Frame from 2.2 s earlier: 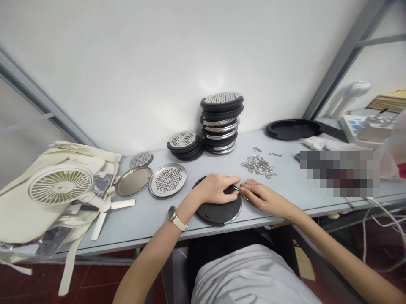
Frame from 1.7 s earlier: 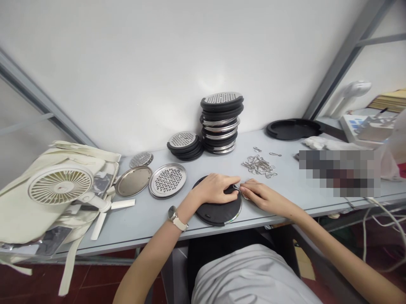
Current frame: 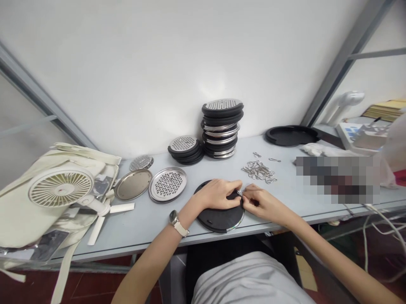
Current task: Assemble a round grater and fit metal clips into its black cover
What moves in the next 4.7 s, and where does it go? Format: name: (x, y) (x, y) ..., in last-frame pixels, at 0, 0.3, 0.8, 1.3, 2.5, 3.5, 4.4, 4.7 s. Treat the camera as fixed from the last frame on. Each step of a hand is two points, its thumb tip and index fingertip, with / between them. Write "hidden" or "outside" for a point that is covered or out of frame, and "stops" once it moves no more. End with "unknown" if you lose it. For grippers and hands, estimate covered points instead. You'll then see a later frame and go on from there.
left hand: (239, 199)/(237, 195) (240, 200)/(237, 195) (241, 201)/(236, 195) (240, 199)/(235, 191) (237, 199)/(235, 193) (242, 197)/(234, 185) (237, 198)/(227, 196) (237, 199)/(231, 194)
right hand: (243, 199)/(255, 206) (243, 199)/(255, 208) (243, 198)/(255, 208) (242, 191)/(246, 203) (241, 193)/(248, 208) (240, 191)/(245, 204) stops

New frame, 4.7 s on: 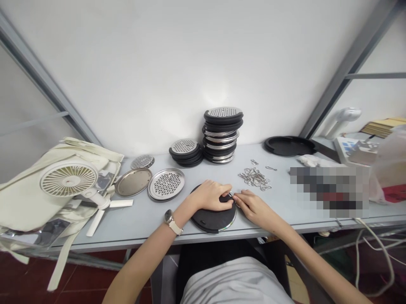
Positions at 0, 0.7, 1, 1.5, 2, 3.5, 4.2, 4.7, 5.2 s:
left hand: (231, 202)/(225, 197) (232, 202)/(230, 196) (232, 201)/(232, 197) (231, 202)/(230, 195) (231, 202)/(229, 196) (231, 205)/(235, 194) (231, 204)/(232, 199) (231, 205)/(229, 201) (230, 205)/(229, 200)

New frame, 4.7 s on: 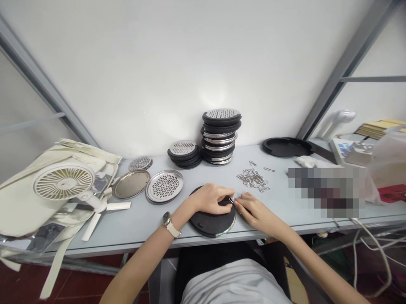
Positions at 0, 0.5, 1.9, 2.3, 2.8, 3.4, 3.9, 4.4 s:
left hand: (230, 206)/(228, 203) (229, 207)/(228, 201) (230, 208)/(229, 202) (232, 201)/(228, 200) (229, 198)/(226, 199) (235, 208)/(227, 198) stops

